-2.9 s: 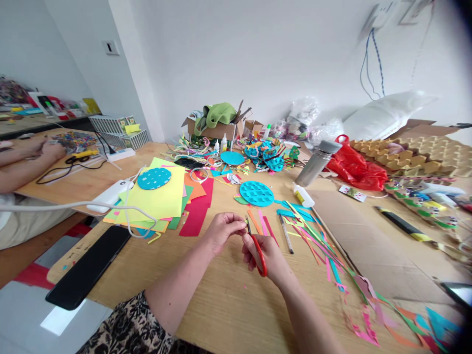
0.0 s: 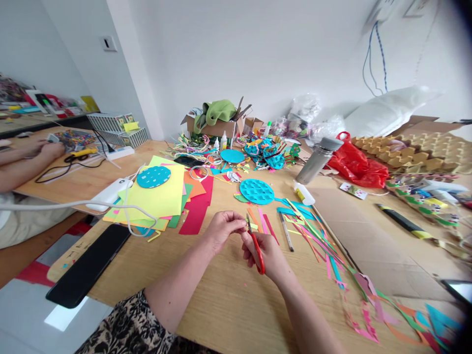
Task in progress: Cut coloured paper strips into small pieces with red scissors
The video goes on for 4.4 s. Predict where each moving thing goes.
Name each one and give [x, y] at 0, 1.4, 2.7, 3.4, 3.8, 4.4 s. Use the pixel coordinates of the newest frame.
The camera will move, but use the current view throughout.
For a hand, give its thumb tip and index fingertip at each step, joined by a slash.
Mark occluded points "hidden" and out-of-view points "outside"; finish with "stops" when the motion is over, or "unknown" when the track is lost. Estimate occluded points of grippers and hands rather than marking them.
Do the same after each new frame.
red-handled scissors: [256, 245] [256, 245] [273, 233] [280, 231] [282, 230] [269, 239]
yellow-green paper strip: [252, 225] [251, 221] [253, 222] [257, 257] [250, 255] [239, 238]
left hand: [248, 223]/[246, 224] [246, 222]/[244, 223] [252, 226]/[251, 226] [255, 290]/[259, 284] [244, 253]/[246, 267] [250, 221]/[247, 223]
right hand: [237, 234]/[245, 251] [237, 238]/[247, 254] [255, 225]/[255, 231] [262, 222]/[264, 231] [265, 223]/[267, 235] [252, 227]/[253, 242]

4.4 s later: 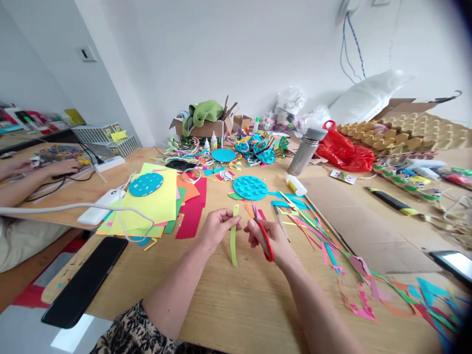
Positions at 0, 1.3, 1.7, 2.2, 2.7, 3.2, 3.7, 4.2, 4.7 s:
red-handled scissors: [263, 233] [253, 241] stops
yellow-green paper strip: [233, 236] [229, 246] [229, 246] [229, 247] [227, 248] [227, 248] [223, 246] [221, 244] [227, 236]
right hand: [245, 223]/[247, 238] [233, 231]/[244, 249] stops

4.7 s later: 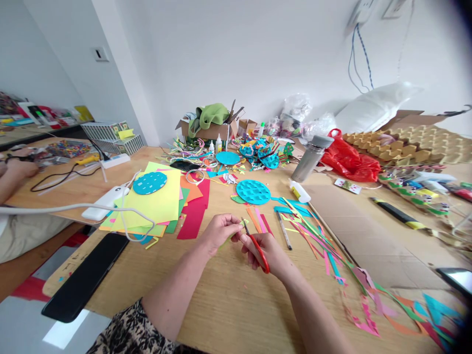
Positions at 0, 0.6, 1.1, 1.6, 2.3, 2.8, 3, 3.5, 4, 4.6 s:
red-handled scissors: [256, 245] [256, 246] [256, 248] [267, 242] [255, 244] stops
yellow-green paper strip: [229, 239] [240, 227] [238, 227] [231, 219] [222, 208] [225, 212] [224, 212] [224, 212] [226, 212] [233, 211]
left hand: [244, 226]/[241, 228] [243, 226]/[240, 229] [243, 227]/[239, 229] [248, 228]/[243, 250] [245, 220]/[236, 203] [244, 222]/[238, 208] stops
right hand: [237, 237]/[245, 254] [236, 239]/[246, 256] [237, 242]/[246, 258] [253, 226]/[247, 249] [237, 233]/[241, 250] stops

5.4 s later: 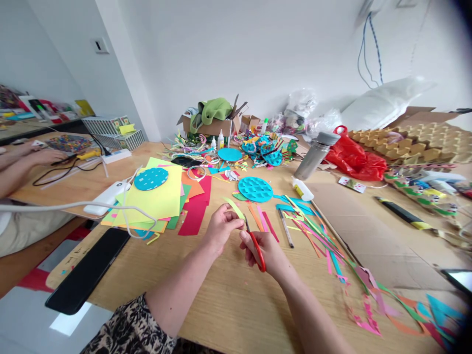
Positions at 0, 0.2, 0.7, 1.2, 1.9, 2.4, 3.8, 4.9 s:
yellow-green paper strip: [235, 208] [236, 209] [239, 209] [242, 210] [245, 212] [248, 215] [251, 220] [256, 224]

